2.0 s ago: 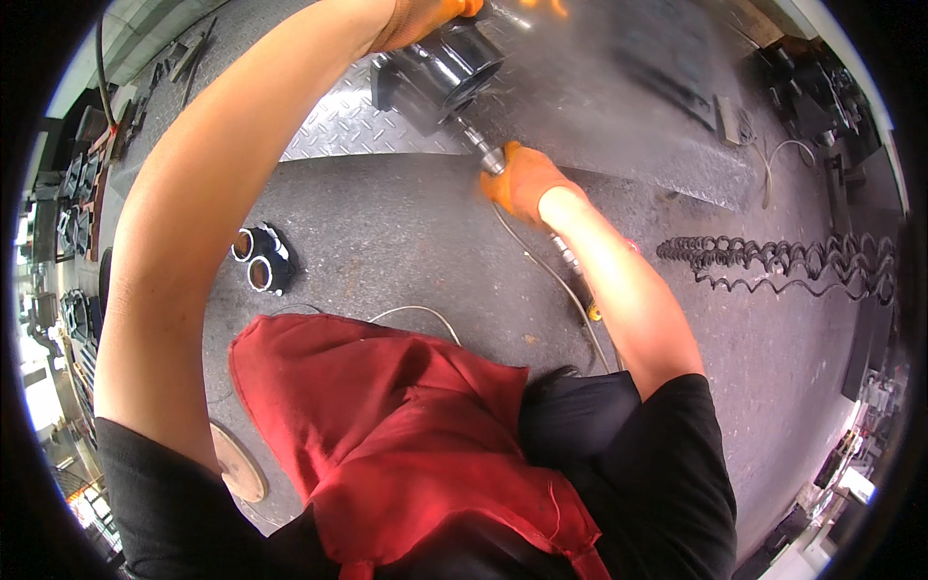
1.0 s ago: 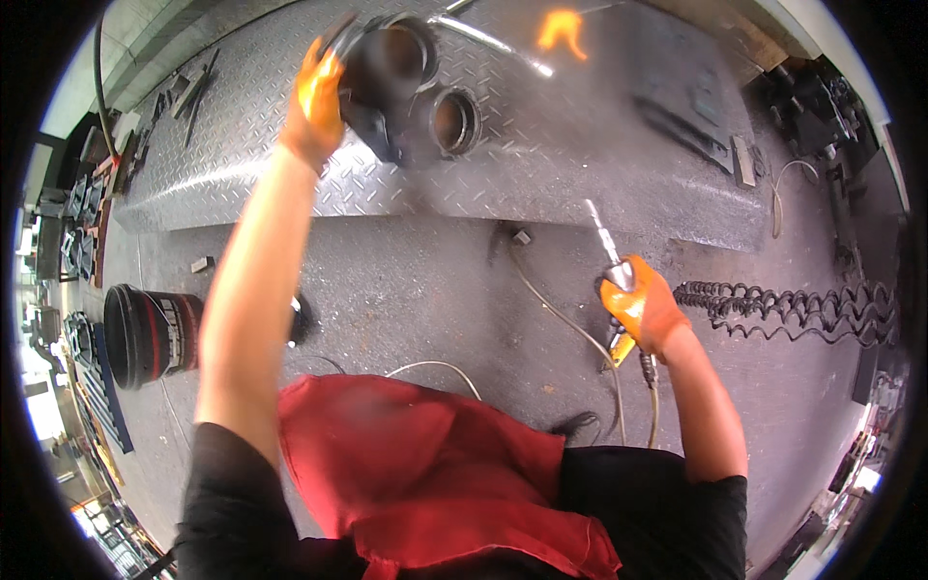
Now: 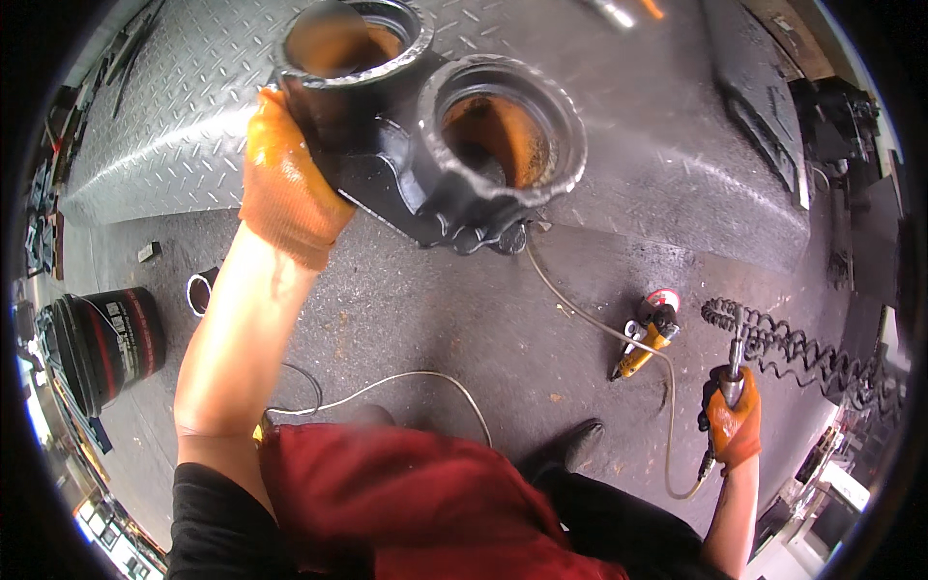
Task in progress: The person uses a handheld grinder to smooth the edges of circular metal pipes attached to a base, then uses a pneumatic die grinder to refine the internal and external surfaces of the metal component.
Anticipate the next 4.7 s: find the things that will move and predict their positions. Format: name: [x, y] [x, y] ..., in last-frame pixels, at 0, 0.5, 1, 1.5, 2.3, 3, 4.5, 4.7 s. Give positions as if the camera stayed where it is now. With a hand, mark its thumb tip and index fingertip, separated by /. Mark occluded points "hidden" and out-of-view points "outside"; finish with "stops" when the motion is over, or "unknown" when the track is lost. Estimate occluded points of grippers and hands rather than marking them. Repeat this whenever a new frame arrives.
black twin-pipe metal component: [423, 130] [407, 159] [390, 163] [390, 168] [455, 195] [472, 180] [574, 66] [605, 76]
pneumatic die grinder: [731, 386] [716, 387] [706, 386] [703, 392] [696, 385] [691, 394] [693, 402] [698, 390]
left hand: [293, 75]/[349, 54] [351, 171]/[344, 106] [348, 174]/[341, 107] [356, 175]/[343, 107] [368, 174]/[347, 113] [366, 173]/[346, 110] [657, 5]/[661, 25] [630, 42]/outside
right hand: [712, 388]/[717, 379] [697, 397]/[701, 383] [691, 400]/[694, 378] [684, 405]/[692, 381] [672, 395]/[677, 377] [669, 402]/[675, 387] [680, 417]/[691, 394] [686, 403]/[694, 379]

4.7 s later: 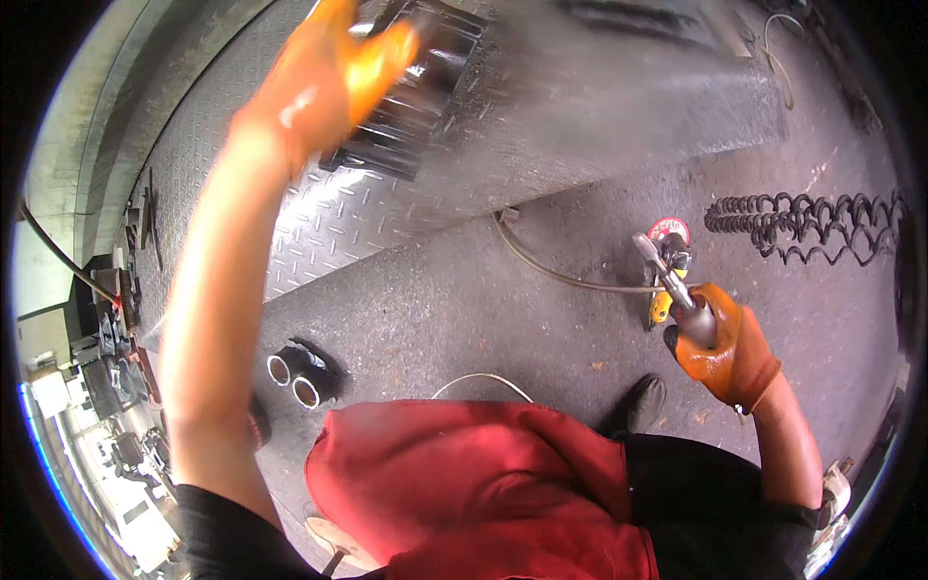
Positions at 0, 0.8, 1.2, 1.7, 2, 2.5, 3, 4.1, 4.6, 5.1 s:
black twin-pipe metal component: [413, 94] [378, 90] [376, 84] [404, 65] [398, 63] [412, 67] [405, 64] [354, 133] [347, 140] [310, 198]
pneumatic die grinder: [693, 316] [512, 190] [485, 176] [492, 173] [485, 166] [498, 172] [560, 213] [678, 310] [668, 329] [679, 307]
left hand: [401, 60]/[378, 13] [334, 84]/[310, 57] [336, 88]/[305, 68] [355, 82]/[323, 59] [353, 80]/[327, 56] [362, 79]/[333, 57] [358, 59]/[340, 50] [267, 131]/[272, 130] [249, 140]/[272, 121] [310, 259]/[289, 226]
right hand: [680, 336]/[686, 305] [516, 216]/[531, 194] [499, 205]/[514, 183] [503, 198]/[515, 174] [500, 190]/[511, 161] [507, 194]/[516, 162] [554, 242]/[567, 210] [664, 328]/[675, 304] [653, 345]/[667, 323] [665, 326]/[672, 303]

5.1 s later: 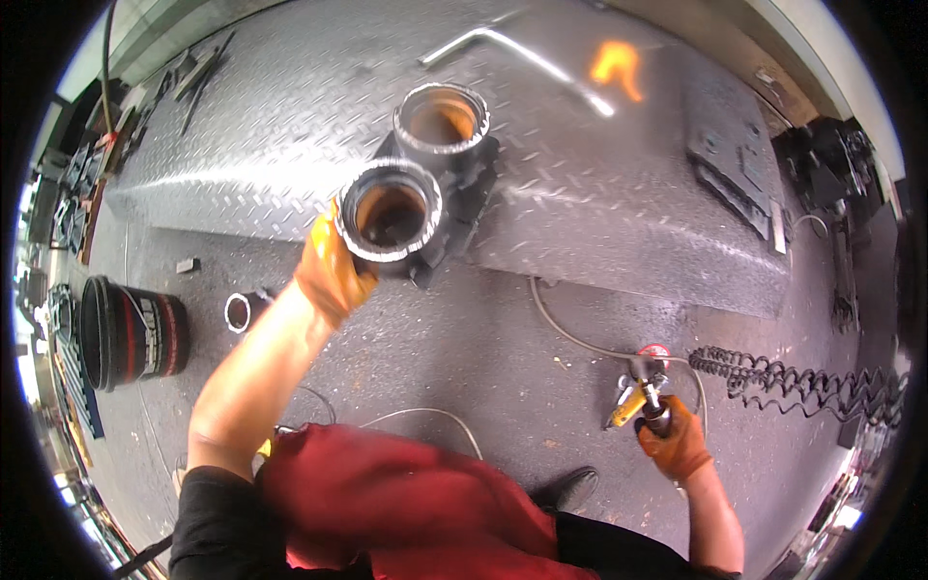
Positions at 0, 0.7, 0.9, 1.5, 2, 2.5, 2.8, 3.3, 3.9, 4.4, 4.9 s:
black twin-pipe metal component: [420, 177] [427, 306] [422, 304] [429, 312] [421, 340] [411, 357] [448, 368] [376, 349] [368, 338] [373, 342] [365, 338]
pneumatic die grinder: [657, 415] [655, 433] [643, 446] [620, 463] [595, 456] [568, 441] [570, 446] [557, 438] [454, 377] [442, 366] [432, 360]
left hand: [403, 234]/[401, 190] [365, 306]/[387, 297] [356, 315]/[383, 299] [360, 326]/[368, 300] [364, 352]/[360, 323] [402, 330]/[399, 300] [447, 365]/[441, 336] [352, 327]/[361, 299] [340, 325]/[353, 298] [344, 324]/[357, 296] [336, 323]/[349, 295]
right hand: [642, 425]/[651, 410] [638, 442]/[645, 430] [623, 454]/[630, 442] [601, 468]/[610, 455] [581, 466]/[594, 448] [555, 448]/[568, 437] [557, 456]/[568, 443] [545, 449]/[555, 436] [453, 387]/[468, 372] [456, 378]/[460, 367] [448, 375]/[448, 362]

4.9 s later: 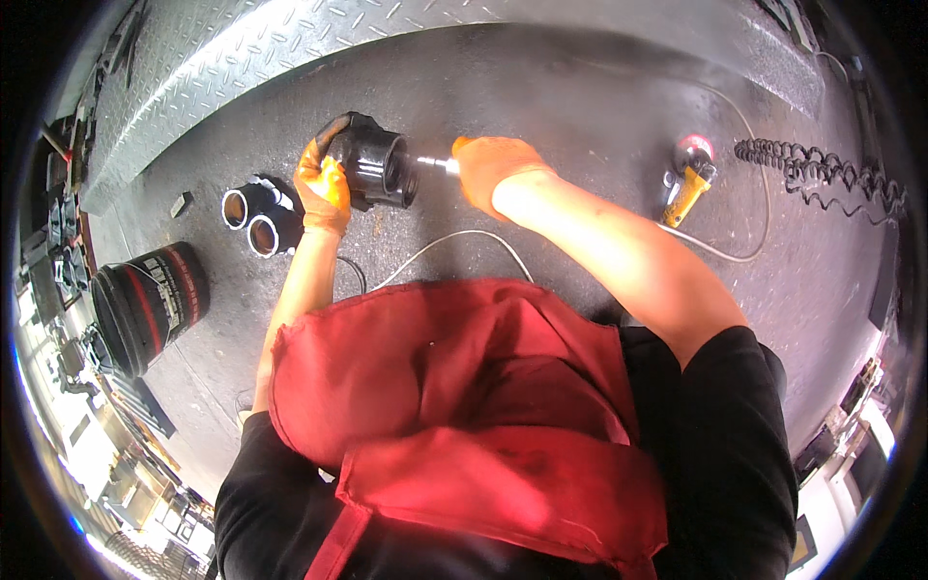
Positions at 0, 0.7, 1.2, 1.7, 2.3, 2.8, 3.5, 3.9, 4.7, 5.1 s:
black twin-pipe metal component: [374, 164] [369, 161] [366, 156] [365, 159] [366, 159] [356, 160] [368, 146] [369, 150] [370, 154] [377, 155]
pneumatic die grinder: [454, 167] [442, 171] [437, 153] [441, 161] [456, 185] [523, 164] [428, 128] [425, 131] [437, 152] [444, 153]
left hand: [337, 159]/[344, 124] [331, 151]/[339, 120] [303, 136]/[330, 112] [310, 134]/[331, 112] [333, 146]/[341, 115] [320, 136]/[325, 115] [326, 121]/[333, 102] [327, 130]/[334, 102] [333, 136]/[343, 106] [339, 139]/[351, 107]
right hand: [476, 178]/[473, 167] [479, 191]/[468, 183] [474, 181]/[465, 176] [480, 188]/[469, 186] [471, 204]/[477, 191] [516, 175]/[536, 158] [463, 137]/[460, 132] [463, 152]/[456, 147] [480, 175]/[469, 169] [487, 171]/[480, 167]

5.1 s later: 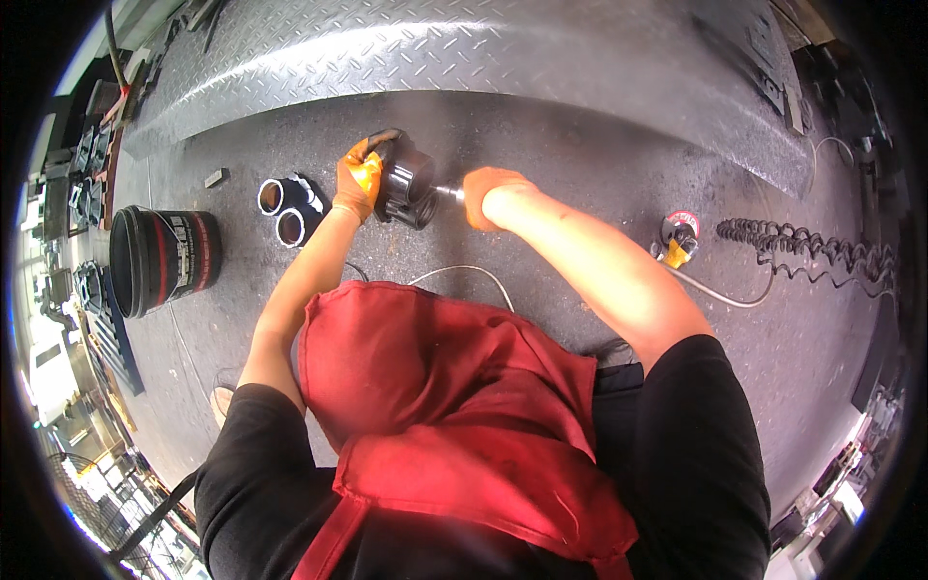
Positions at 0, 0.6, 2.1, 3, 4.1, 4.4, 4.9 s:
black twin-pipe metal component: [405, 184] [405, 184] [227, 190] [308, 190] [278, 209] [284, 200] [321, 177]
pneumatic die grinder: [461, 194] [480, 213] [574, 83] [468, 61] [535, 65] [518, 53] [533, 193]
left hand: [377, 162]/[393, 138] [382, 160]/[398, 139] [187, 200]/[210, 135] [242, 199]/[263, 151] [211, 221]/[241, 164] [211, 221]/[239, 167] [248, 188]/[265, 141]
right hand: [493, 217]/[488, 212] [481, 230]/[493, 221] [533, 146]/[532, 117] [427, 173]/[458, 112] [495, 143]/[498, 112] [471, 157]/[491, 124] [504, 198]/[516, 185]

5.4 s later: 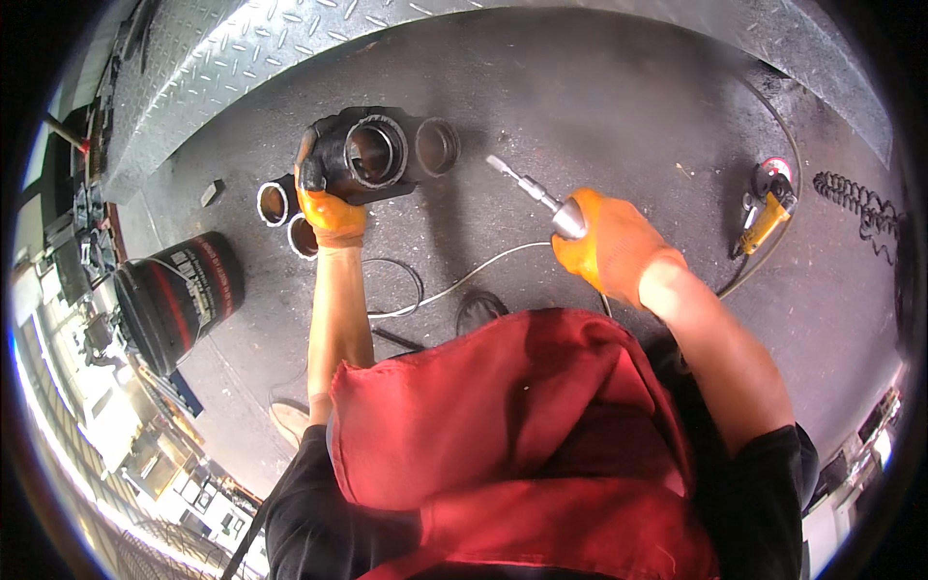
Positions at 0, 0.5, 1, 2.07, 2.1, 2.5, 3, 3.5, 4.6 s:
black twin-pipe metal component: [380, 152] [394, 147] [403, 139] [411, 145] [410, 144] [414, 141] [414, 142] [415, 142] [400, 134]
pneumatic die grinder: [570, 219] [540, 188] [505, 167] [495, 189] [495, 189] [502, 189] [503, 195] [503, 197] [638, 203]
left hand: [306, 155]/[325, 121] [335, 150]/[341, 123] [350, 135]/[357, 112] [364, 136]/[367, 114] [362, 135]/[367, 114] [370, 135]/[375, 113] [372, 134]/[377, 114] [379, 136]/[381, 115] [347, 126]/[351, 101]
right hand: [565, 238]/[578, 225] [559, 205]/[562, 187] [540, 181]/[536, 174] [530, 204]/[521, 193] [528, 205]/[521, 195] [525, 210]/[523, 194] [524, 213]/[524, 198] [527, 217]/[527, 196] [626, 222]/[637, 194]

